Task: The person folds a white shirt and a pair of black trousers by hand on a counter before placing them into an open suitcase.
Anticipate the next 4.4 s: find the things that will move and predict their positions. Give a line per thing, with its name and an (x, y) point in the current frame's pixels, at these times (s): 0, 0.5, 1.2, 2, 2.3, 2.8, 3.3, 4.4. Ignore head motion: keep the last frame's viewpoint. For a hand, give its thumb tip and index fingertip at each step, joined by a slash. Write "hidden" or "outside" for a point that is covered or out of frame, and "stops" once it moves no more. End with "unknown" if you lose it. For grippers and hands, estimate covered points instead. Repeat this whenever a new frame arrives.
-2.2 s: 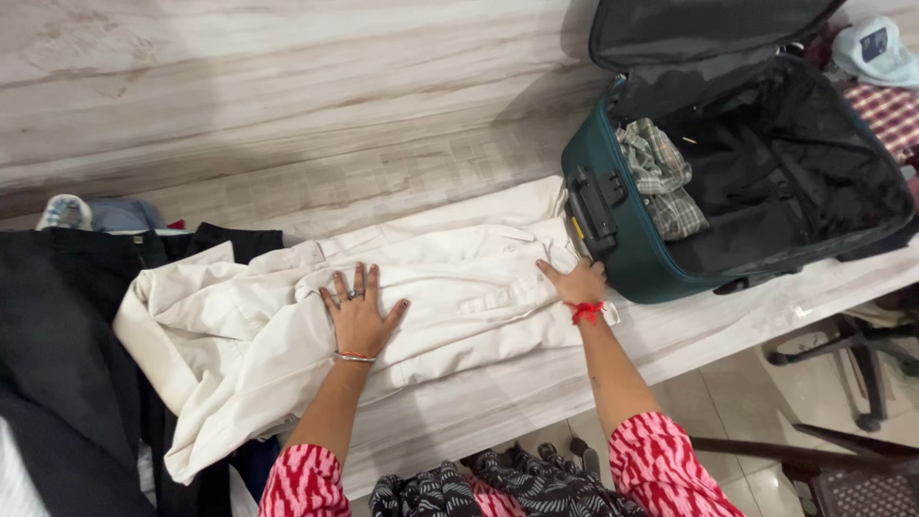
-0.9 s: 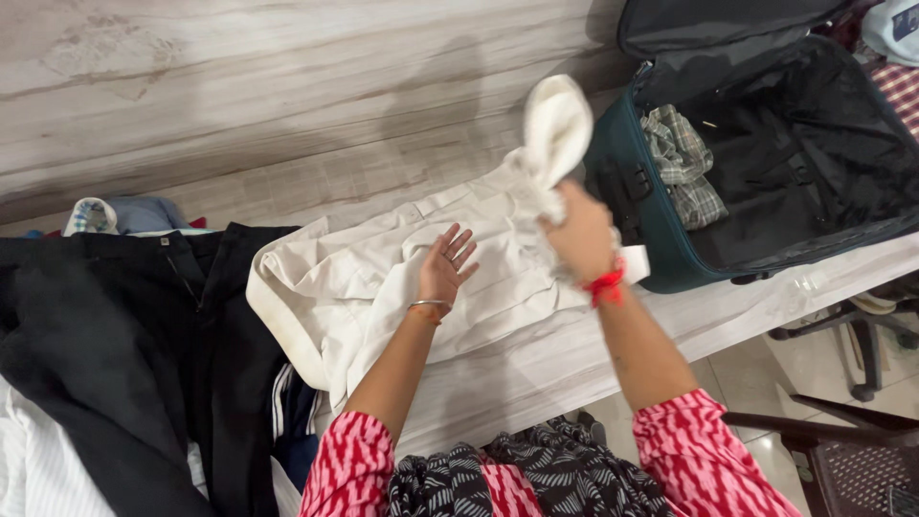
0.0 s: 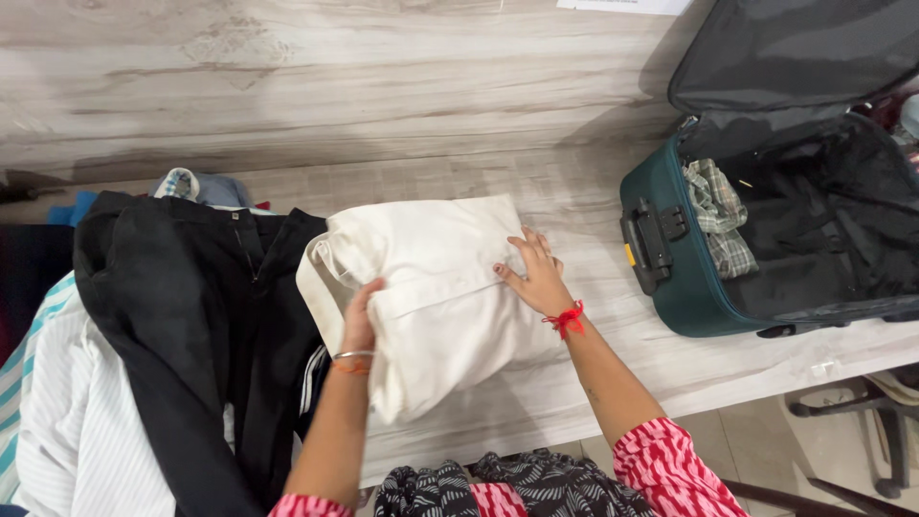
white collared shirt with green logo: (428, 294) (415, 296) (458, 303) (502, 288) (488, 289) (482, 299) (488, 303) (515, 282)
left hand: (373, 285)/(389, 278) (420, 283)/(390, 247) (468, 302)/(438, 263) (490, 267)/(491, 250) (440, 251)/(461, 254) (475, 267)/(442, 247) (474, 274)/(440, 250) (428, 265)/(433, 259)
right hand: (497, 270)/(510, 241) (472, 264)/(486, 233) (534, 284)/(552, 277) (512, 278)/(532, 232) (455, 319)/(469, 264) (470, 294)/(470, 248) (513, 267)/(543, 245) (516, 325)/(514, 303)

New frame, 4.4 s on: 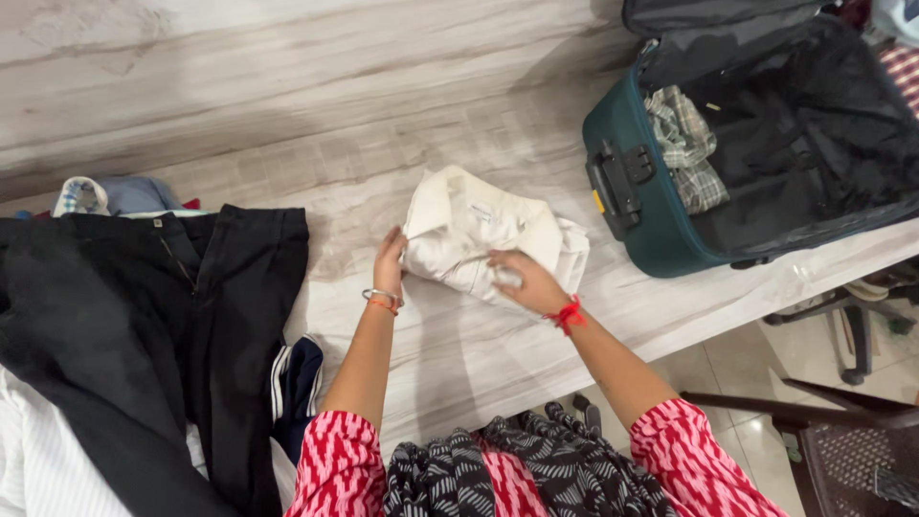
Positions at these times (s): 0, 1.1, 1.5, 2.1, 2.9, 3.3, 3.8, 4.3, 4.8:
white collared shirt with green logo: (488, 241) (504, 231) (495, 236) (513, 242) (814, 156) (763, 144) (768, 133) (761, 143) (761, 143)
black trousers: (151, 337) (151, 337) (151, 337) (151, 337) (151, 337) (151, 337) (151, 337) (151, 337) (160, 318)
left hand: (395, 234)/(400, 226) (421, 226)/(419, 243) (431, 234)/(415, 247) (439, 221)/(442, 230) (732, 103)/(726, 113) (707, 105)/(696, 83) (454, 181)/(438, 167) (311, 251)/(289, 230) (213, 281)/(122, 268)
right hand: (493, 286)/(488, 264) (583, 235)/(598, 226) (562, 239)/(587, 240) (574, 258)/(565, 238) (871, 183)/(874, 167) (788, 174)/(793, 190) (725, 141)/(751, 154) (492, 219)/(504, 197) (450, 243)/(466, 207)

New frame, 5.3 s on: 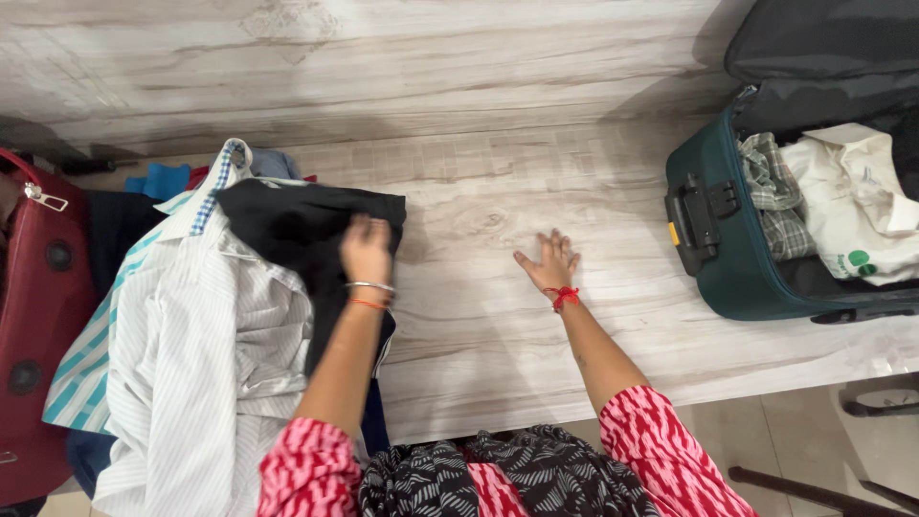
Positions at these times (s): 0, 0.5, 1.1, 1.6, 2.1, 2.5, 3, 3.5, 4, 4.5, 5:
black trousers: (327, 273) (515, 297) (738, 338) (538, 302) (528, 295) (535, 310) (575, 391) (542, 274) (519, 292) (518, 306) (522, 318)
left hand: (379, 223)/(368, 216) (585, 342)/(597, 322) (671, 363)/(682, 283) (482, 257)/(477, 249) (455, 255)/(452, 251) (456, 284)/(462, 281) (440, 410)/(444, 391) (432, 229)/(386, 194) (456, 245)/(427, 224) (433, 202)/(420, 197) (470, 245)/(472, 201)
right hand: (516, 256)/(541, 236) (552, 263)/(535, 261) (654, 326)/(617, 293) (598, 269)/(586, 256) (578, 252)/(593, 250) (653, 271)/(645, 255) (811, 419)/(808, 370) (734, 220)/(766, 186) (540, 267)/(564, 241) (542, 253)/(567, 242) (539, 256)/(524, 209)

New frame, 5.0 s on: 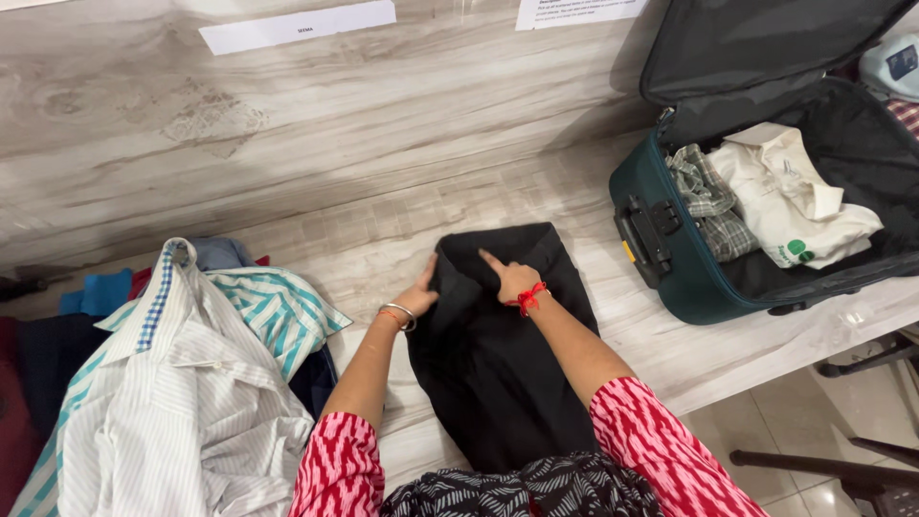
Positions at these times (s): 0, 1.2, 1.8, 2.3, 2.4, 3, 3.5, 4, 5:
black trousers: (503, 352) (550, 377) (596, 455) (554, 353) (539, 346) (518, 350) stops
left hand: (438, 295)/(432, 251) (475, 329)/(452, 302) (456, 462)/(467, 416) (436, 279)/(419, 244) (427, 255)/(406, 216) (510, 308)/(511, 284) (516, 302)/(509, 293) (515, 302)/(521, 288) (525, 296)/(521, 295)
right hand: (506, 294)/(484, 251) (685, 325)/(700, 326) (803, 452)/(801, 424) (702, 223)/(727, 190) (640, 223)/(651, 197) (521, 310)/(527, 285) (522, 308)/(526, 285) (523, 307)/(531, 282) (525, 317)/(535, 283)

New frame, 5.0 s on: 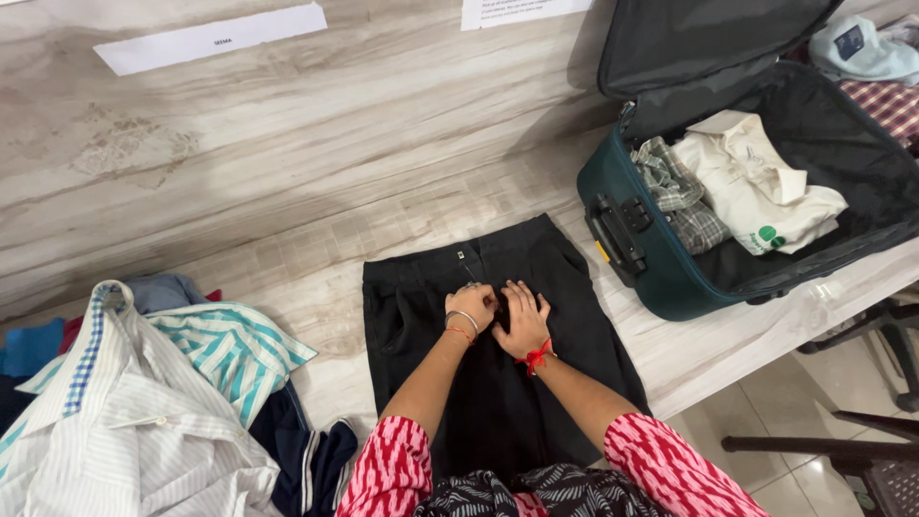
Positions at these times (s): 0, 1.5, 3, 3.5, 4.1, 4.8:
black trousers: (495, 359) (493, 362) (489, 353) (481, 372) stops
left hand: (496, 301)/(492, 301) (495, 299)/(495, 296) (466, 266)/(467, 252) (455, 292)/(456, 280) (458, 307)/(455, 289) (454, 298)/(448, 292)
right hand: (498, 324)/(505, 289) (489, 318)/(501, 281) (487, 325)/(498, 279) (482, 348)/(476, 313) (474, 300)/(465, 281) (469, 300)/(470, 296)

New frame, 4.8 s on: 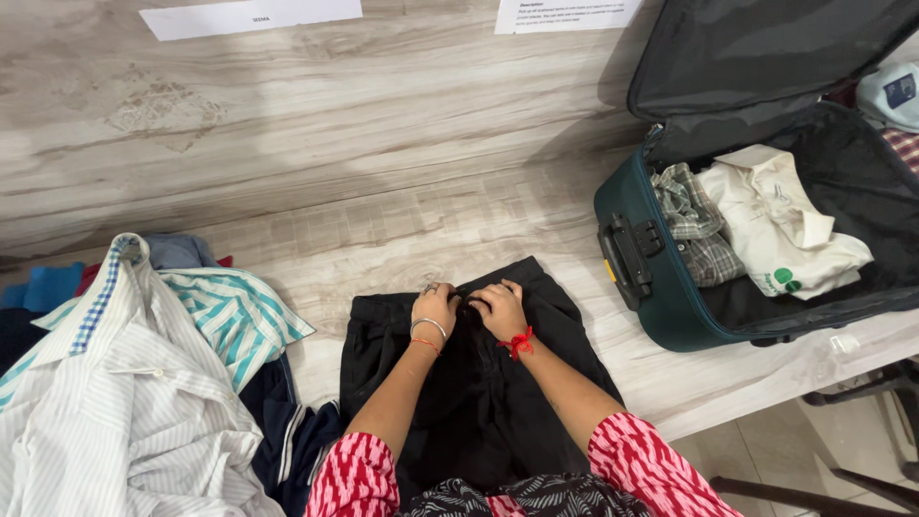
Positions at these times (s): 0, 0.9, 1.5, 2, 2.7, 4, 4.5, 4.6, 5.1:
black trousers: (474, 381) (471, 379) (471, 380) (470, 383) (480, 381) (498, 374) (499, 373) (497, 375) (489, 374)
left hand: (457, 298)/(451, 291) (456, 293)/(452, 296) (462, 297)/(458, 299) (455, 301)/(454, 303) (460, 295)/(450, 290) (469, 298)/(489, 291) (460, 323)/(485, 296) (461, 324)/(484, 301) (405, 307)/(393, 280)
right hand: (472, 302)/(472, 298) (462, 313)/(460, 306) (468, 306)/(468, 291) (460, 312)/(460, 298) (508, 291)/(523, 275) (538, 281)/(545, 251) (534, 281)/(541, 263) (534, 280)/(542, 265) (549, 271)/(561, 258)

